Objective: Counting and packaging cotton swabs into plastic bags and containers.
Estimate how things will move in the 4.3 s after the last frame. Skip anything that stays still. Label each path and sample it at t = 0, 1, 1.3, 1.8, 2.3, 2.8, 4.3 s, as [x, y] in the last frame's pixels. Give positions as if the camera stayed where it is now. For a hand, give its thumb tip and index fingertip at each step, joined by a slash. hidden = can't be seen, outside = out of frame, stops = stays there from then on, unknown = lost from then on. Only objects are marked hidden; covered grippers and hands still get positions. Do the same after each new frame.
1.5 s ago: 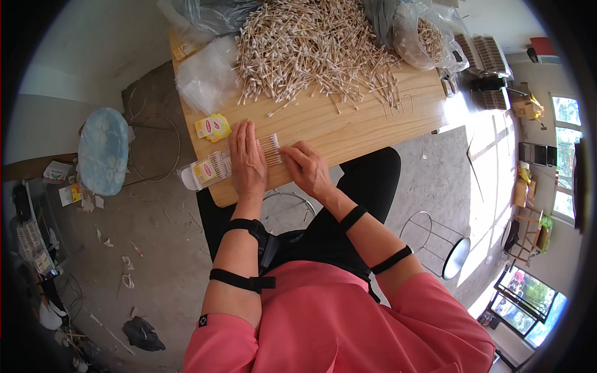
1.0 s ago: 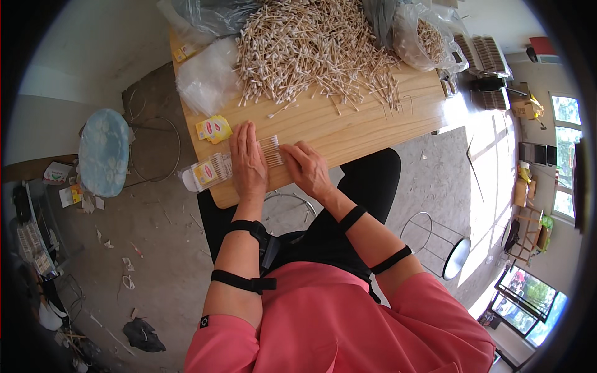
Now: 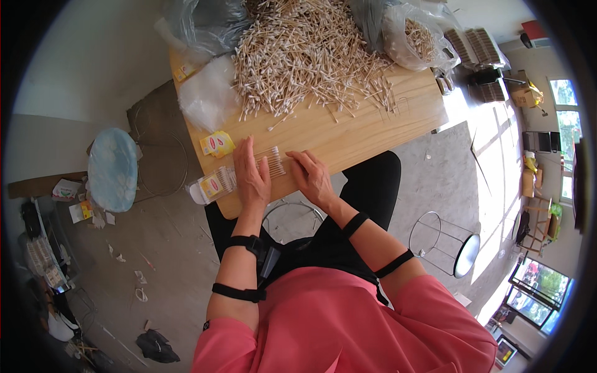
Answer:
row of cotton swabs: [271, 163] [256, 169] [250, 174] [249, 167] [246, 169] [243, 171] [230, 177]
left hand: [260, 158]/[250, 136] [242, 164]/[229, 146] [256, 206]/[236, 183] [260, 185]/[249, 160] [260, 184]/[249, 158] [245, 195]/[210, 172] [250, 202]/[214, 172]
right hand: [293, 164]/[290, 154] [268, 152]/[260, 140] [268, 187]/[258, 159] [262, 176]/[255, 153] [264, 176]/[256, 154] [267, 176]/[259, 151] [243, 186]/[231, 163]

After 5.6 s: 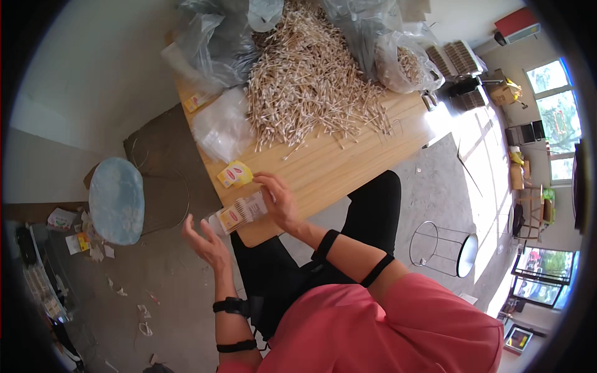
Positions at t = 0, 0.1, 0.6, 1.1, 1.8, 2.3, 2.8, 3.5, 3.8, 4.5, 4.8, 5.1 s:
row of cotton swabs: hidden hidden hidden [297, 199] [304, 191] [307, 192] [306, 190] [307, 191] [309, 189] [310, 191] [310, 196] [309, 196]
left hand: [209, 216]/[209, 215] [224, 224]/[220, 216] [287, 199]/[288, 182] [287, 208]/[292, 200] [298, 198]/[299, 179] [301, 198]/[300, 182] stops
right hand: [266, 187]/[260, 177] [300, 157]/[298, 149] [311, 175]/[311, 167] [315, 163]/[319, 160] [319, 146]/[324, 147] [313, 167]/[314, 168] [308, 176]/[310, 170] [319, 173]/[320, 171] [318, 177]/[321, 176] [316, 173]/[313, 169] [314, 171]/[312, 167] [308, 173]/[309, 171]

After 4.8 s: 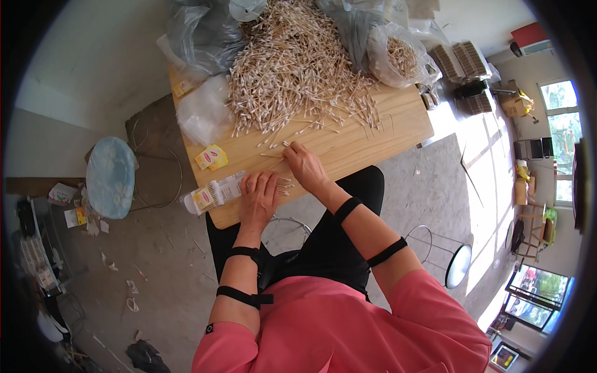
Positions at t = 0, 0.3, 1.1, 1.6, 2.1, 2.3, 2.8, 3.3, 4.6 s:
row of cotton swabs: [283, 186] [281, 186] [283, 182] [284, 182] [284, 182] [283, 181] [278, 177] [273, 172] [243, 181]
left hand: [275, 189]/[277, 174] [275, 189]/[275, 173] [276, 188]/[275, 168] [277, 189]/[277, 169] [276, 189]/[275, 167] [276, 189]/[274, 167] [278, 194]/[265, 163] [263, 168]/[247, 150] [264, 209]/[245, 177]
right hand: [289, 161]/[287, 157] [282, 163]/[283, 161] [285, 166]/[284, 159] [280, 147]/[282, 145] [279, 135]/[277, 132] [278, 140]/[278, 136] [287, 153]/[283, 149] [287, 161]/[284, 147] [257, 186]/[251, 163]

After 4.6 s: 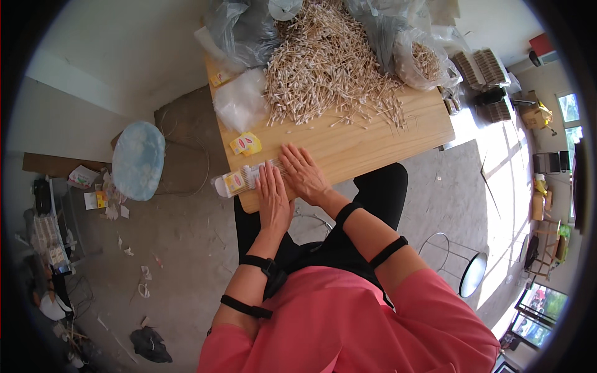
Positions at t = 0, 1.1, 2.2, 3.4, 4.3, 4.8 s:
row of cotton swabs: [272, 170] [258, 175] [258, 175] hidden hidden hidden
left hand: [291, 199]/[275, 166] [259, 196]/[235, 169] unknown
right hand: [286, 176]/[281, 154] [274, 182]/[266, 160] [269, 195]/[268, 168] [252, 173]/[245, 162] [251, 173]/[242, 164] [247, 172]/[239, 161]

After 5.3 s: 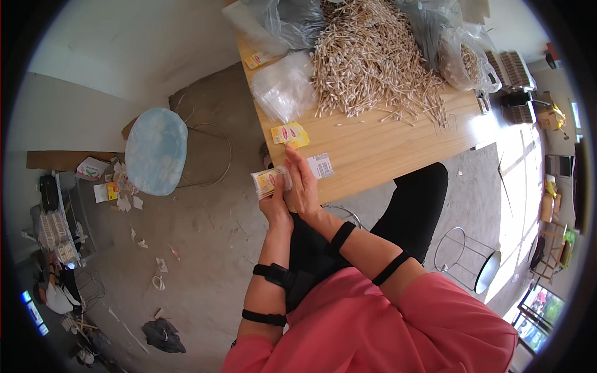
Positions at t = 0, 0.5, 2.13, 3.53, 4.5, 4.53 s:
left hand: [280, 175]/[276, 173] [268, 172]/[272, 170] stops
right hand: [293, 165]/[286, 150] [297, 170]/[294, 158] [290, 192]/[289, 162] [285, 171]/[290, 163] [293, 199]/[288, 173] [293, 200]/[288, 173]

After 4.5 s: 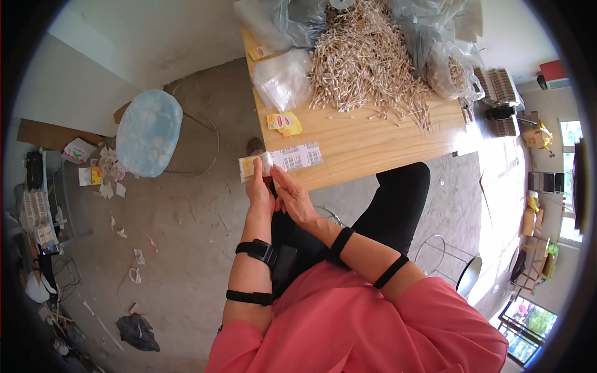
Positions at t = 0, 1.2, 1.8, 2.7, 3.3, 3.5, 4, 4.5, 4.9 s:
clear swab bag with yellow label: [256, 166] [256, 166] [256, 165] [254, 168] [255, 169] [255, 169] [254, 170] [256, 168] [237, 174]
left hand: [255, 158]/[263, 158] [243, 169]/[239, 160] [236, 167]/[231, 157] [249, 162]/[256, 158] [250, 162]/[253, 157] [250, 162]/[254, 157] [248, 164]/[257, 158] [249, 162]/[256, 155] [228, 171]/[233, 164]
right hand: [280, 188]/[277, 162] [276, 167]/[272, 158] [284, 174]/[284, 153] [273, 176]/[272, 155] [283, 160]/[285, 151] [285, 162]/[284, 156] [279, 183]/[275, 158] [301, 180]/[299, 157] [336, 186]/[330, 176]

